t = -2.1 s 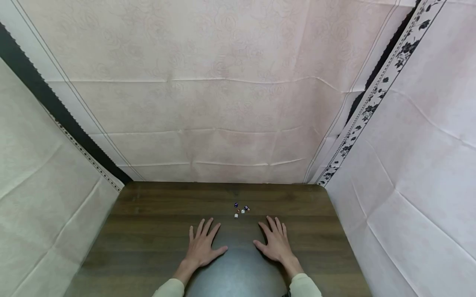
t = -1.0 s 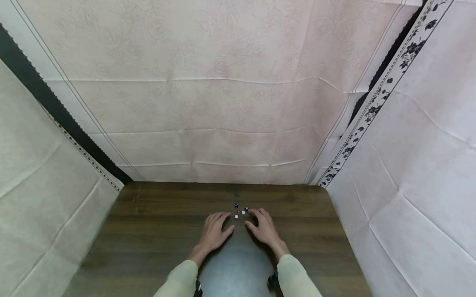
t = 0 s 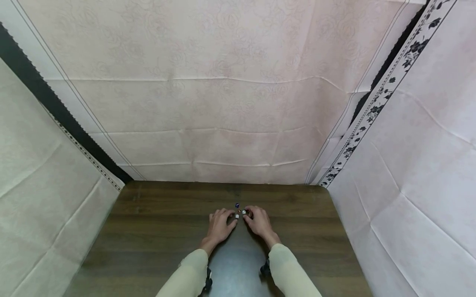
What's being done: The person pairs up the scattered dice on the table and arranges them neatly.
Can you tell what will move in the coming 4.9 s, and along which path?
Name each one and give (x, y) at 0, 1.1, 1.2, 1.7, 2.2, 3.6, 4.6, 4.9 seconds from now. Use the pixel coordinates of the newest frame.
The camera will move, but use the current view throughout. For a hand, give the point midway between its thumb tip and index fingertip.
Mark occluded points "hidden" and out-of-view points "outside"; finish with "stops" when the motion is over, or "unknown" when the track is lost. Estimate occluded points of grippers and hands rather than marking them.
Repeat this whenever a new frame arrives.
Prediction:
white die: (244, 212) (244, 213) (244, 213) (247, 218) (248, 227) (245, 245) stops
white die: (237, 216) (237, 217) (237, 217) (237, 217) (237, 217) (237, 218) (234, 221) (231, 224)
left hand: (235, 217) (235, 217) (235, 218) (235, 218) (235, 218) (235, 218) (233, 222) (230, 227)
right hand: (243, 213) (242, 213) (243, 213) (246, 219) (246, 229) (244, 246) stops

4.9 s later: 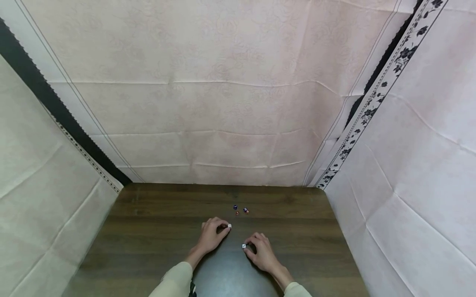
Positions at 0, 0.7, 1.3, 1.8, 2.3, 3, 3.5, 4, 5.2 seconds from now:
white die: (230, 225) (229, 240) (234, 247) (239, 246) stops
left hand: (228, 228) (227, 243) (232, 248) (237, 248) stops
right hand: (241, 247) (242, 247) (242, 247) (242, 247) (242, 247) (242, 247) (241, 247) (245, 239) (247, 214)

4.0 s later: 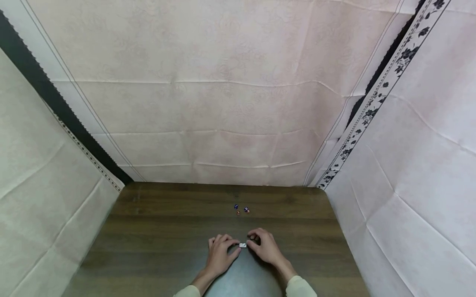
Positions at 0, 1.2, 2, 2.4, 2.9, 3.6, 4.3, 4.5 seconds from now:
small red die: (248, 211) (248, 211) (248, 211) (248, 211) (250, 212) (250, 225) (245, 236) (245, 236)
right hand: (245, 238) (247, 213) (246, 213) (246, 213) (249, 215) (248, 227) (243, 237) (243, 238)

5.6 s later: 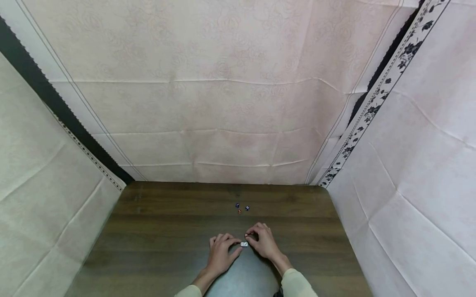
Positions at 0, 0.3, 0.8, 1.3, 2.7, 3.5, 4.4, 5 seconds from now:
small red die: (239, 211) (239, 211) (239, 211) (239, 211) (240, 211) (240, 212) (235, 225) (239, 234)
left hand: (241, 246) (241, 246) (238, 240) (235, 225) (238, 211) (238, 213) (235, 226) (237, 235)

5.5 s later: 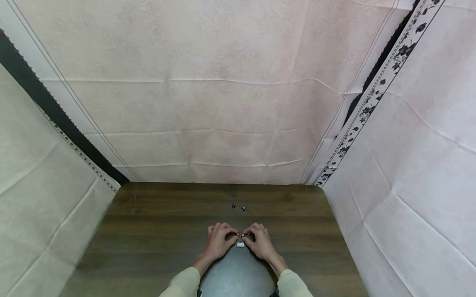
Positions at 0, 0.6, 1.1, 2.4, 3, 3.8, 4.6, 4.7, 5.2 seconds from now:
right hand: (240, 236) (241, 236) (240, 236) (246, 235) (248, 219) (243, 210) stops

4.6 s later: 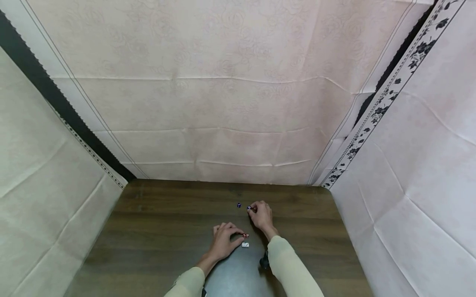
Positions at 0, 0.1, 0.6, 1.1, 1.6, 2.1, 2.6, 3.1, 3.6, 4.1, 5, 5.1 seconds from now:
dark blue die: (248, 208) (248, 208) (251, 210) (249, 220) (248, 227) stops
left hand: (243, 237) (243, 237) (243, 236) (243, 237) (243, 236) (243, 236) (243, 236) (242, 236) (242, 237) (239, 236) (233, 219) (234, 217)
right hand: (248, 209) (248, 209) (249, 211) (248, 222) (246, 229) stops

